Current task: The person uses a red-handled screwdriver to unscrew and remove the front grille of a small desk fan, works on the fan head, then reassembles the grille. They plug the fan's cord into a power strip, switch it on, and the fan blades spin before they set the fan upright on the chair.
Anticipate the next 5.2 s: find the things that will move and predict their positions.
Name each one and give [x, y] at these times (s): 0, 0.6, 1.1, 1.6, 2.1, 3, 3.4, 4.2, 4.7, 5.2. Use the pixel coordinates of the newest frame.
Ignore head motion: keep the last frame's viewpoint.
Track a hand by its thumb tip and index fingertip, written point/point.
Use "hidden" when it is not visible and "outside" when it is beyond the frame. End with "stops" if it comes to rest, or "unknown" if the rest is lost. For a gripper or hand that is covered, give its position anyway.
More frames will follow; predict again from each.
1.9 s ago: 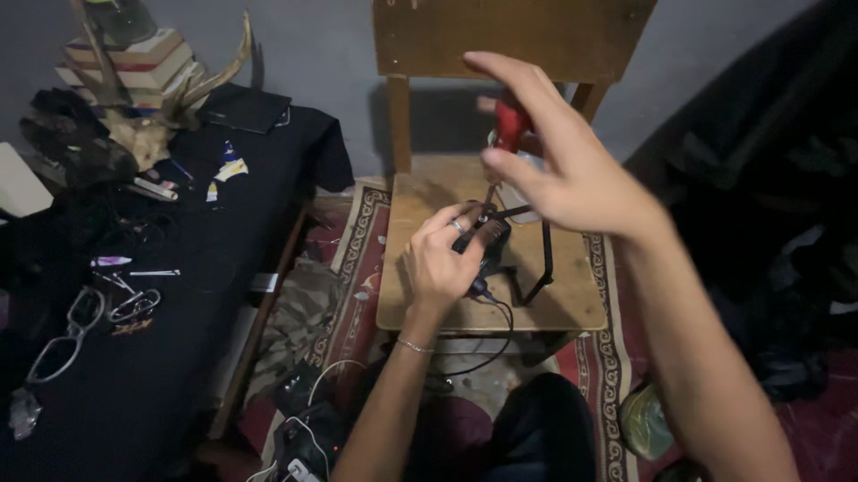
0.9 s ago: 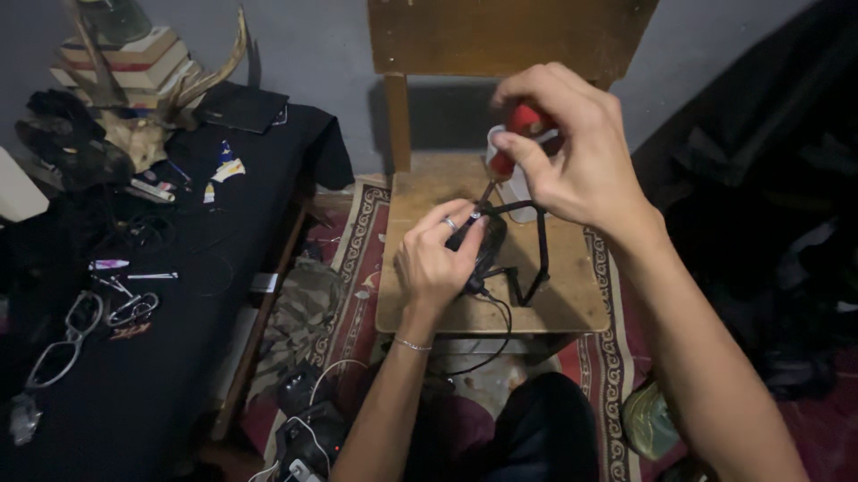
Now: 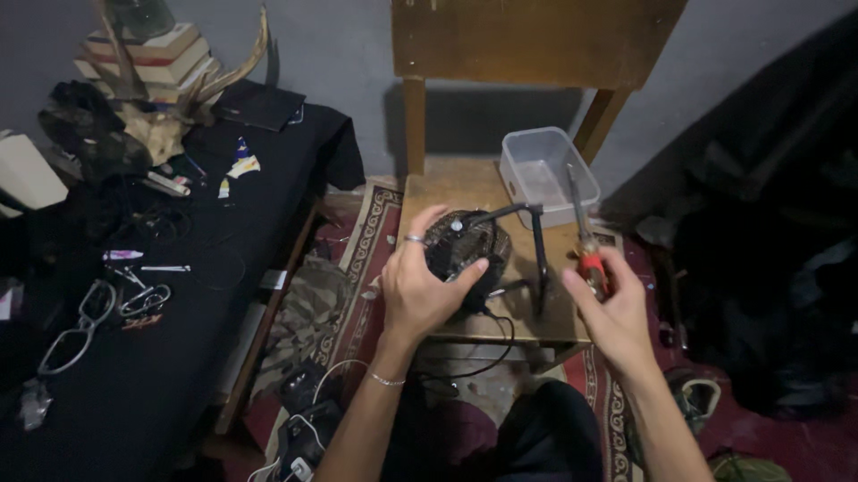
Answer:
small black desk fan: [469, 254] [535, 288] [542, 253] [546, 216] [552, 204] [519, 78] [509, 119] [490, 118] [482, 108] [461, 107]
red-handled screwdriver: [589, 254] [679, 284] [618, 281] [627, 187] [639, 185] [686, 174] [612, 108] [580, 125] [573, 122] [540, 115]
left hand: [483, 264]/[442, 204] [559, 276]/[508, 194] [542, 209]/[500, 136] [533, 185]/[493, 106] [532, 158]/[501, 104] [528, 106]/[496, 30] [519, 132]/[503, 91] [505, 137]/[499, 99] [496, 125]/[490, 88] [472, 127]/[471, 92]
right hand: [567, 273]/[575, 262] [664, 310]/[649, 288] [644, 313]/[614, 275] [622, 274]/[592, 248] [630, 266]/[604, 242] [669, 188]/[671, 172] [627, 127]/[635, 96] [605, 143]/[603, 117] [603, 141]/[593, 113] [573, 132]/[558, 113]

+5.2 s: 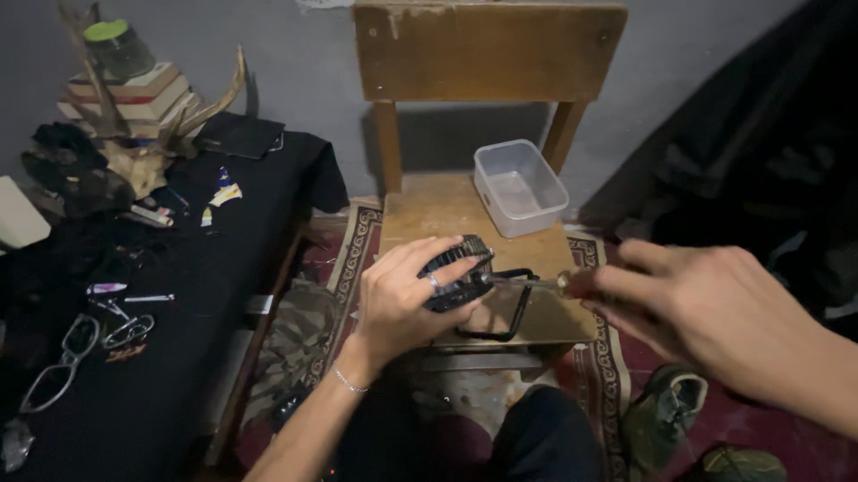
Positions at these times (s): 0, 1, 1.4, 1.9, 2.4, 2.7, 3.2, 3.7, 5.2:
small black desk fan: [459, 274] [451, 286] [443, 279] [459, 287] [486, 256] [478, 258] [485, 266] [464, 257] [453, 274]
red-handled screwdriver: [566, 283] [572, 303] [554, 293] [592, 321] [620, 325] [584, 355] [578, 357] [572, 340] [545, 361]
left hand: [474, 297]/[472, 260] [467, 312]/[464, 271] [463, 299]/[459, 263] [493, 324]/[503, 282] [529, 244]/[493, 220] [516, 241]/[489, 229] [491, 253]/[472, 249] [512, 235]/[471, 217] [463, 243]/[472, 239]
right hand: [616, 318]/[592, 281] [602, 339]/[594, 302] [598, 326]/[562, 278] [601, 341]/[610, 313] [633, 349]/[640, 315] [586, 372]/[595, 343] [585, 379]/[595, 355] [580, 355]/[584, 332] [546, 370]/[551, 356]

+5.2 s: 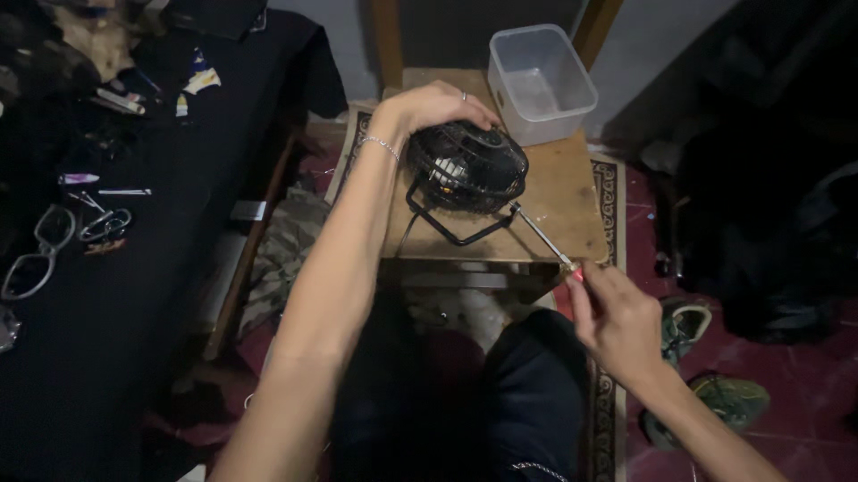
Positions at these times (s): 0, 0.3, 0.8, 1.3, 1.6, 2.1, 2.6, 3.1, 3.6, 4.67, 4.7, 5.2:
small black desk fan: [466, 166] [464, 181] [464, 179] [463, 181] [463, 180] [467, 175] [472, 176] [460, 173] [463, 182] stops
red-handled screwdriver: [571, 268] [563, 281] [567, 277] [566, 277] [568, 267] [568, 262] [558, 264] [546, 267] [555, 276] [571, 281] stops
left hand: [482, 125]/[493, 123] [478, 142]/[491, 139] [479, 143]/[491, 139] [477, 148]/[489, 142] [477, 146]/[488, 139] [480, 138]/[491, 132] [483, 137]/[492, 137] [479, 140]/[488, 129] [482, 155]/[486, 142] [489, 164]/[493, 151] stops
right hand: [571, 278]/[579, 262] [575, 290]/[569, 291] [570, 291]/[582, 273] [568, 298]/[570, 290] [577, 288]/[583, 269] [583, 260]/[583, 273] [562, 275]/[569, 254] [543, 282]/[554, 268] [572, 278]/[550, 293] [577, 297]/[585, 281] [576, 295]/[585, 280] [572, 281]/[573, 268]

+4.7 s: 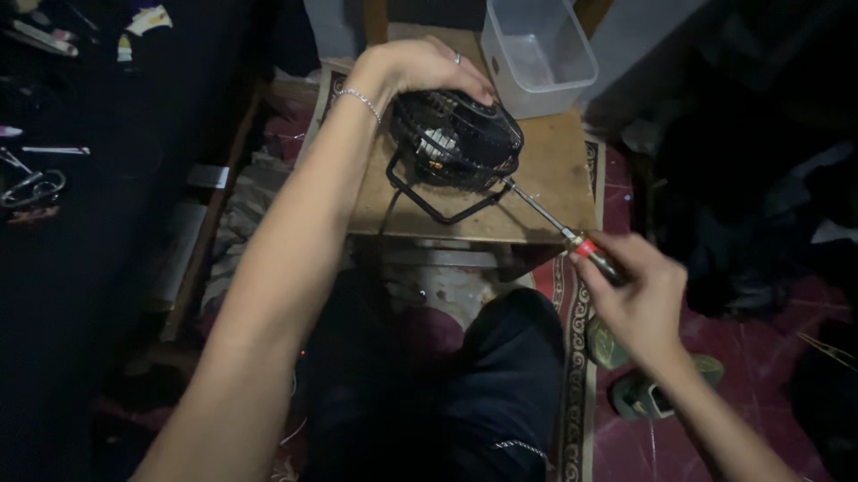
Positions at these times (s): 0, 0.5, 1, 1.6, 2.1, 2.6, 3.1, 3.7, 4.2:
small black desk fan: [457, 138] [452, 132] [453, 129] [452, 128] [451, 131] [455, 141] [462, 145] [450, 156] [446, 157]
red-handled screwdriver: [575, 241] [570, 237] [559, 229] [562, 230] [564, 236] [562, 254] [578, 249] [571, 265] [564, 268]
left hand: [485, 105]/[489, 93] [482, 97]/[489, 86] [484, 95]/[488, 79] [483, 91]/[486, 79] [482, 94]/[484, 84] [480, 104]/[482, 90] [488, 109]/[482, 99] [476, 117]/[478, 107] [474, 125]/[477, 109]
right hand: [580, 257]/[591, 240] [575, 242]/[575, 228] [562, 239]/[561, 245] [569, 226]/[560, 236] [569, 218]/[562, 244] [574, 250]/[547, 271] [594, 263]/[601, 257] [585, 274]/[592, 265] [571, 289]/[580, 263]

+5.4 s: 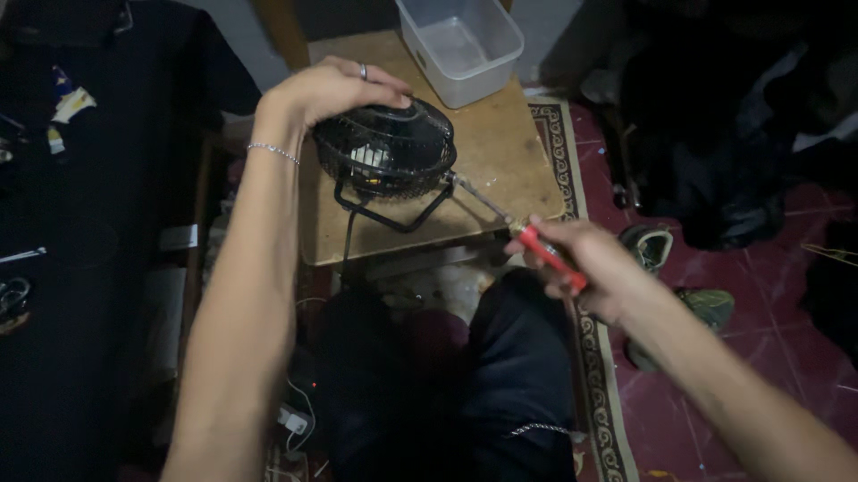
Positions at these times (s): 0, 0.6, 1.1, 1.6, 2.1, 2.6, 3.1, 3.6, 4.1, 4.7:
small black desk fan: [385, 146] [381, 161] [381, 168] [380, 169] [377, 161] [372, 155] [362, 160] [322, 161] [325, 157] [349, 154]
red-handled screwdriver: [519, 232] [516, 237] [520, 232] [500, 247] [502, 225] [499, 210] [508, 208] [418, 187] [390, 168] [392, 91]
left hand: [398, 107]/[402, 87] [396, 125]/[401, 106] [395, 130]/[399, 111] [395, 135]/[401, 116] [392, 125]/[396, 108] [379, 109]/[384, 100] [358, 77]/[349, 102] [301, 171]/[297, 125] [316, 218]/[294, 179] [382, 218]/[334, 209]
right hand: [518, 236]/[525, 232] [518, 238]/[523, 231] [530, 221]/[526, 232] [508, 264]/[519, 244] [515, 241]/[519, 216] [500, 222]/[508, 205] [521, 210]/[513, 214] [425, 200]/[425, 179] [372, 179]/[382, 141] [386, 111]/[374, 79]

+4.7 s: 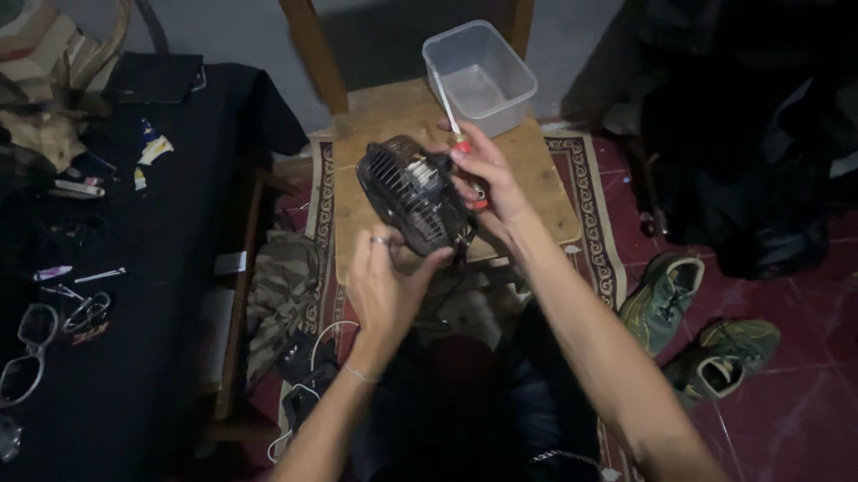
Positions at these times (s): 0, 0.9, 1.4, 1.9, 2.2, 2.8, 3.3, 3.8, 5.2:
small black desk fan: [416, 197] [402, 185] [398, 183] [397, 181] [398, 181] [400, 183] [396, 178] [393, 174] [402, 181]
red-handled screwdriver: [459, 138] [497, 295] [485, 285] [490, 282] [488, 283] [449, 282] [479, 278] [476, 274] [496, 268]
left hand: [445, 258]/[399, 249] [399, 112]/[405, 110] [392, 111]/[403, 111] [392, 108]/[403, 108] [391, 108]/[404, 108] [392, 109]/[404, 111] [388, 105]/[400, 105] [387, 101]/[399, 101] [392, 109]/[405, 109]
right hand: [454, 157]/[441, 127] [495, 311]/[499, 281] [483, 300]/[488, 269] [488, 295]/[492, 263] [486, 297]/[488, 267] [460, 307]/[453, 275] [480, 292]/[480, 262] [478, 288]/[476, 257] [509, 270]/[506, 276]

